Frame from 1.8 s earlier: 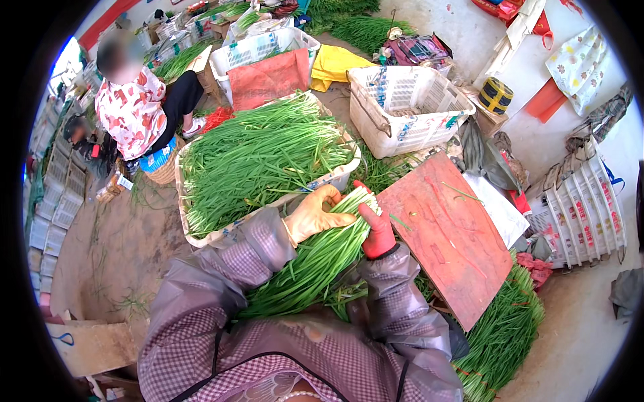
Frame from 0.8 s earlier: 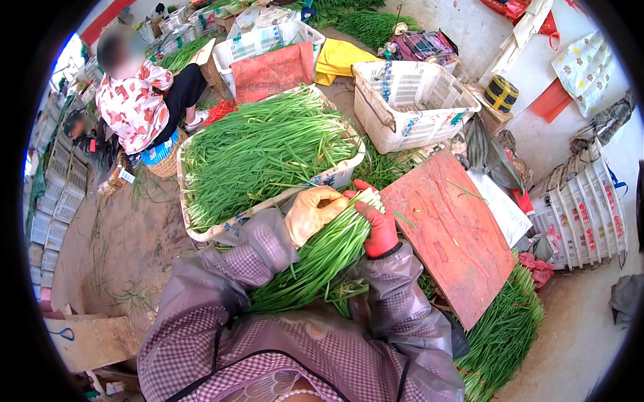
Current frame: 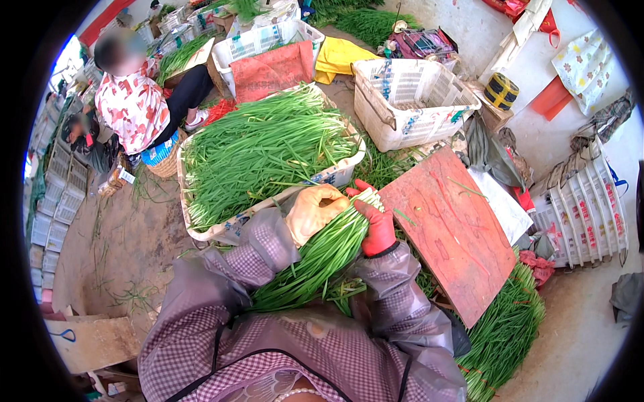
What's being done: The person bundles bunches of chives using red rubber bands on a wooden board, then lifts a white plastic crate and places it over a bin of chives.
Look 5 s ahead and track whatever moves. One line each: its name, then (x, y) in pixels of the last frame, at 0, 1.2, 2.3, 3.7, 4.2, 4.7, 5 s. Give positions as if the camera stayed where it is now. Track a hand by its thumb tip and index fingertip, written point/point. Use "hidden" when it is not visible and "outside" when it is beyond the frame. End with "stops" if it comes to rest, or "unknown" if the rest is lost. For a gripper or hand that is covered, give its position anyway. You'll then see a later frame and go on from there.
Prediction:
bunch of green chives: (320, 253) (446, 202) (471, 159) (431, 206) (419, 200) (404, 182) (417, 187)
left hand: (345, 203)/(345, 208) (319, 236)/(319, 231) (359, 191)/(359, 208) (380, 266)/(379, 259) (374, 268)/(377, 258) (373, 255)/(384, 246) (375, 265)/(392, 258)
right hand: (357, 204)/(360, 184) (499, 162)/(506, 144) (480, 148)/(489, 120) (422, 223)/(423, 208) (477, 204)/(478, 196) (398, 250)/(391, 251) (404, 233)/(374, 217)

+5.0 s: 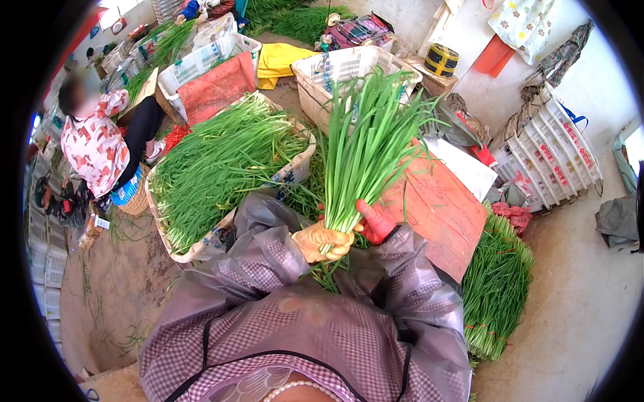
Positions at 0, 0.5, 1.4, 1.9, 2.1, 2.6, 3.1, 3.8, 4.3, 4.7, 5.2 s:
bunch of green chives: (362, 161) (375, 162) (342, 192) (340, 180) (361, 163) (486, 211) (492, 239) (477, 221) (444, 202) (456, 208) (448, 199)
left hand: (342, 239)/(357, 230) (345, 235)/(364, 240) (335, 223)/(350, 210) (340, 220)/(351, 200) (363, 217)/(366, 184) (445, 190)/(450, 168) (357, 208)/(360, 190) (404, 230)/(414, 211) (415, 215)/(410, 195) (422, 241)/(420, 203) (416, 241)/(413, 215)
right hand: (359, 204)/(331, 197) (365, 187)/(343, 172) (320, 242)/(318, 220) (329, 222)/(345, 181) (340, 204)/(358, 174) (490, 216)/(485, 190) (504, 246)/(500, 219) (478, 225)/(471, 209) (435, 201)/(434, 199) (463, 213)/(469, 217) (411, 208)/(410, 195)

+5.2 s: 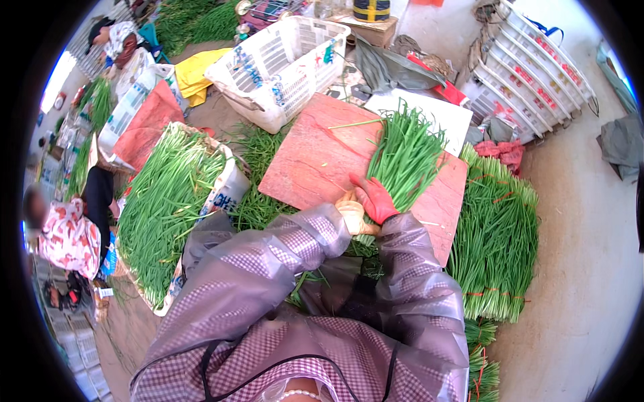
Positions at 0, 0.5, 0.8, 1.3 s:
bunch of green chives: (399, 169) (393, 174) (385, 161) (385, 161)
left hand: (374, 230)/(365, 197) (165, 185)/(167, 160) (141, 227)/(134, 216) (191, 200)/(173, 179)
right hand: (355, 194)/(351, 177) (355, 194)/(356, 177) (275, 202)/(268, 184) (207, 177)/(188, 150)

